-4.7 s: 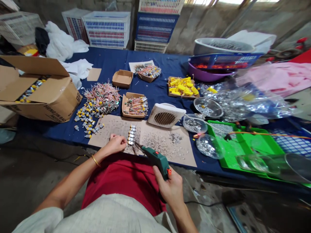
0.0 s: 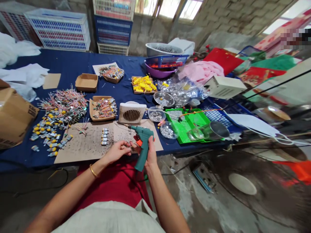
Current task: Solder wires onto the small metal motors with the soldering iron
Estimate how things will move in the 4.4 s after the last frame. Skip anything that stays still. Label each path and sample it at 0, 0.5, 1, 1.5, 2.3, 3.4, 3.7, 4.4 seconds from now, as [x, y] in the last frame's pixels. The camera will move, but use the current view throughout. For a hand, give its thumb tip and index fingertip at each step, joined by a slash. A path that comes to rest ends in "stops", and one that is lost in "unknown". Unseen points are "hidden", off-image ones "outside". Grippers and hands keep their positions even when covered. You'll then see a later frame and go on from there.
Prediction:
green soldering gun: [144, 139] [163, 142] [163, 148] [161, 147] [159, 145] [161, 146] [161, 147] [163, 147]
thin pink wire lead: [129, 146] [128, 153] [132, 145] [136, 143] stops
left hand: [132, 149]/[131, 147] [128, 145]/[128, 147] [132, 139]/[131, 140] stops
right hand: [151, 135]/[142, 134] [163, 142]/[157, 145] [160, 150]/[160, 158] [158, 149]/[159, 158] [157, 147]/[159, 157] [157, 149]/[158, 153] [158, 150]/[159, 156] [160, 150]/[162, 158]

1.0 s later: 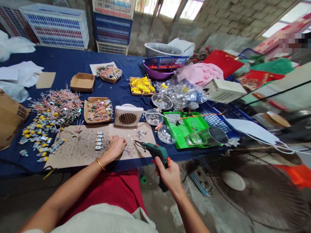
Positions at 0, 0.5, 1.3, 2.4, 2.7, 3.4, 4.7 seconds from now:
green soldering gun: [158, 154] [156, 153] [155, 151] [156, 152] [157, 153] [159, 153] [150, 147]
thin pink wire lead: [127, 150] [132, 147] [131, 147] [131, 147] [131, 147] [131, 147] [120, 142]
left hand: [127, 142]/[126, 144] [129, 142]/[128, 144] [128, 141]/[128, 144] [128, 141]/[128, 144] [128, 141]/[128, 144] [128, 141]/[128, 145] [118, 141]/[117, 144]
right hand: [155, 156]/[155, 164] [153, 155]/[154, 164] [152, 154]/[154, 163] [152, 156]/[153, 159] [153, 156]/[154, 162] [156, 157]/[157, 165] [153, 146]/[146, 152]

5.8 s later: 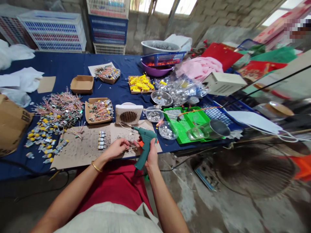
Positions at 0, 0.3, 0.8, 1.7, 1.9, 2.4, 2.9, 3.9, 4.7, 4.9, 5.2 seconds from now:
green soldering gun: [146, 139] [143, 137] [152, 134] [169, 161] [168, 161] [167, 160] [162, 161] [174, 159] [149, 144] [131, 137] [129, 140]
thin pink wire lead: [132, 145] [131, 143] [125, 138] [142, 151] [142, 152] [142, 151] [142, 152] [142, 152] [92, 147] [90, 150] [96, 147]
left hand: [128, 146]/[129, 146] [130, 145]/[130, 146] [123, 137]/[124, 139] [139, 146]/[139, 149] [139, 146]/[139, 148] [139, 145]/[139, 148] [139, 146]/[139, 147] [139, 146]/[139, 148] [87, 142]/[89, 141] [85, 144]/[86, 143] [94, 147]/[92, 148]
right hand: [153, 137]/[144, 136] [149, 134]/[140, 133] [156, 133]/[148, 133] [165, 166]/[166, 176] [165, 165]/[166, 174] [164, 164]/[166, 174] [159, 166]/[160, 169] [171, 163]/[171, 173] [149, 146]/[147, 152] [131, 140]/[130, 148] [127, 143]/[126, 150]

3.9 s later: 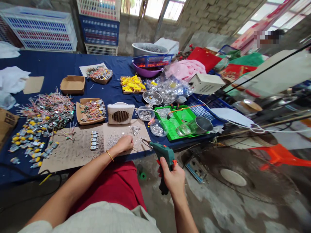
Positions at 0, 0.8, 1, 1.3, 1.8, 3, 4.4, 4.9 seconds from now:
green soldering gun: [164, 154] [141, 141] [123, 135] [121, 138] [117, 144] [108, 143] [112, 147] [103, 144]
thin pink wire lead: [135, 150] [84, 148] [82, 150] [88, 147] [87, 146] [90, 143] stops
left hand: [131, 144]/[132, 146] [79, 142]/[82, 141] [76, 145]/[78, 143] [86, 147]/[85, 148] [85, 144]/[86, 145] stops
right hand: [161, 158]/[161, 167] [140, 142]/[139, 149] [123, 138]/[122, 145] [119, 140]/[119, 148] [114, 148]/[119, 159] [105, 148]/[113, 156] [109, 153]/[116, 161] [100, 149]/[111, 156]

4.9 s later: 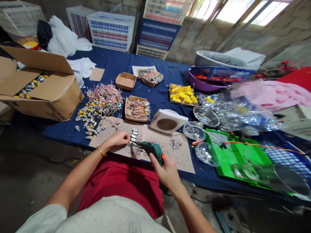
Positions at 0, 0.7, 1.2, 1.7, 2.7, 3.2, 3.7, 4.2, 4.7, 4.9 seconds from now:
green soldering gun: [153, 150] [153, 147] [168, 159] [172, 164] [171, 161] [159, 162] [156, 162] [154, 162] [151, 164] [159, 164]
right hand: [150, 154]/[158, 166] [150, 151]/[155, 162] [166, 162]/[167, 176] [170, 168]/[171, 182] [170, 165]/[171, 179] [157, 166]/[156, 174] [154, 167]/[151, 167] [151, 167]/[149, 167] [149, 168]/[147, 164] [156, 170]/[153, 167]

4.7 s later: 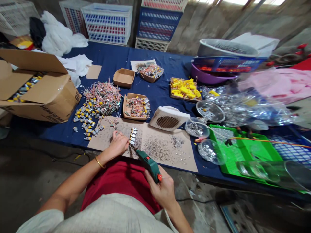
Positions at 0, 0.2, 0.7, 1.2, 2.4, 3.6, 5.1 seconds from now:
green soldering gun: [150, 165] [158, 165] [165, 164] [168, 166] [179, 160] [173, 151] [197, 167]
small metal motor with yellow cap: [132, 142] [132, 142] [132, 142] [132, 142] [139, 118] hidden hidden
thin pink wire lead: [129, 144] [129, 144] [129, 144] [126, 143] [136, 119] hidden hidden
left hand: [127, 143]/[127, 145] [127, 143]/[127, 145] [127, 143]/[127, 146] [125, 145]/[128, 139] [139, 119]/[135, 124] [116, 125]/[112, 127] [168, 156]/[162, 155]
right hand: [148, 170]/[146, 166] [155, 171]/[153, 168] [162, 170]/[160, 170] [164, 169]/[162, 173] [177, 164]/[175, 176] [168, 153]/[168, 166] [215, 170]/[195, 160]

